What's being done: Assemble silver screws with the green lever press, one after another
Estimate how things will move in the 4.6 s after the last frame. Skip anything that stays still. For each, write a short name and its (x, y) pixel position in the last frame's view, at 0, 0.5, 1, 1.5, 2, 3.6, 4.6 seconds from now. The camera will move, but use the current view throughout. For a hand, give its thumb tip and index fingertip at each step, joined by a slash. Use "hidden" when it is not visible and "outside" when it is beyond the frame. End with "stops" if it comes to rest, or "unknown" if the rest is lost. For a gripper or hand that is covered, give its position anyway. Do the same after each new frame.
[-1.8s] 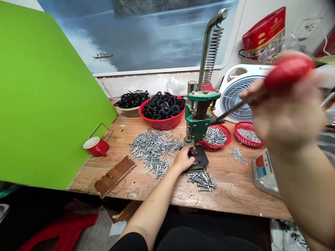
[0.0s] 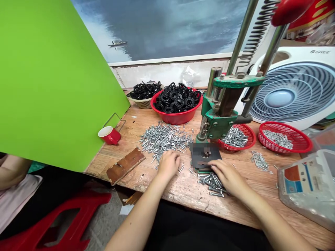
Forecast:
press lever with red knob: (264, 64) (264, 64) (264, 64) (264, 64) (264, 64) hidden (276, 163)
silver screw: hidden hidden (187, 152) (196, 153) (207, 147) hidden hidden
left hand: (182, 160)/(183, 159) (179, 153)/(179, 153) (188, 153)/(186, 153) (196, 153)/(198, 150) (209, 146)/(208, 144) (210, 150)/(212, 146) (207, 153)/(211, 146)
right hand: (213, 168)/(207, 165) (208, 153)/(205, 152) (210, 155)/(206, 150) (208, 155)/(207, 144) (208, 155)/(208, 143) unknown

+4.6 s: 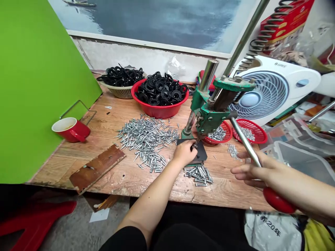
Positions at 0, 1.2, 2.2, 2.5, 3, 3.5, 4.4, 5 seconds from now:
press lever with red knob: (253, 155) (297, 107) (257, 62) stops
silver screw: hidden hidden (198, 150) (200, 151) (202, 152) (202, 161) hidden hidden
silver screw: hidden hidden hidden hidden hidden hidden (181, 168) (182, 157)
left hand: (194, 148)/(198, 141) (193, 150)/(196, 142) (197, 153)/(198, 143) (197, 152)/(199, 143) (197, 152)/(199, 143) (197, 150)/(198, 142) (181, 169)/(182, 167) (184, 159)/(184, 154)
right hand: (249, 171)/(241, 159) outside (200, 142)/(196, 145) (202, 143)/(197, 146) (203, 144)/(199, 148) (205, 154)/(202, 158) (209, 133)/(213, 134) (199, 150)/(196, 148)

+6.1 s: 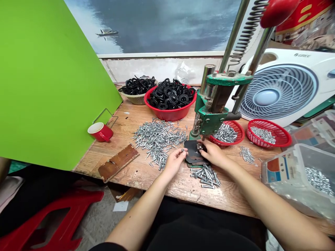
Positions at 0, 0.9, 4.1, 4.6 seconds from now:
silver screw: (184, 151) (200, 145) hidden hidden
left hand: (186, 153)/(187, 150) (200, 142)/(203, 143) (204, 145)/(205, 142) (200, 150)/(205, 142)

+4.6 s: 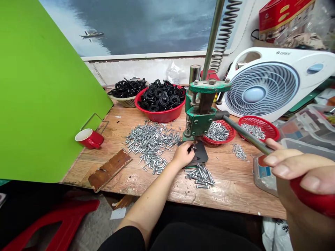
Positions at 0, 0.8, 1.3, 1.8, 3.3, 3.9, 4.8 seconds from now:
press lever with red knob: hidden (232, 150) (220, 137) (276, 114) (235, 61) stops
silver screw: hidden hidden hidden hidden hidden (167, 154) (182, 155)
left hand: (193, 151)/(197, 143) (193, 150)/(197, 143) (192, 150)/(196, 143) (191, 152)/(195, 144) (167, 164)/(167, 161) (168, 156)/(169, 155) (182, 151)/(184, 150)

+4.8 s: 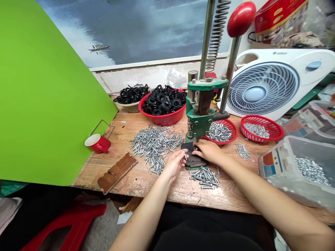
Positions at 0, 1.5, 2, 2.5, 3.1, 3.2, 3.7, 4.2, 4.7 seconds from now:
press lever with red knob: (231, 63) (231, 63) (239, 104) (247, 150) (233, 146) (231, 146) (219, 136) (260, 85) (231, 64)
silver screw: (185, 156) (197, 145) hidden hidden hidden hidden hidden hidden (198, 148)
left hand: (185, 152)/(187, 150) (198, 147)/(201, 144) (198, 147)/(201, 144) (198, 148)/(201, 146) (200, 150)/(200, 145) (200, 150)/(200, 145) (200, 151)/(199, 144) stops
right hand: (194, 153)/(194, 146) (201, 149)/(200, 140) unknown

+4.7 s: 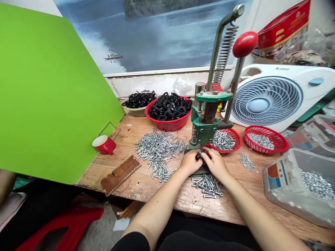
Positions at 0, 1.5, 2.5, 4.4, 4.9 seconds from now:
press lever with red knob: (236, 78) (236, 78) (236, 78) (236, 78) (239, 115)
left hand: (201, 158)/(204, 151) (173, 157)/(175, 154) (190, 156)/(192, 156) (201, 153)/(204, 152) (202, 154)/(204, 151)
right hand: (204, 154)/(202, 151) (214, 142)/(217, 142) (209, 157)/(204, 154) (228, 143)/(229, 132) unknown

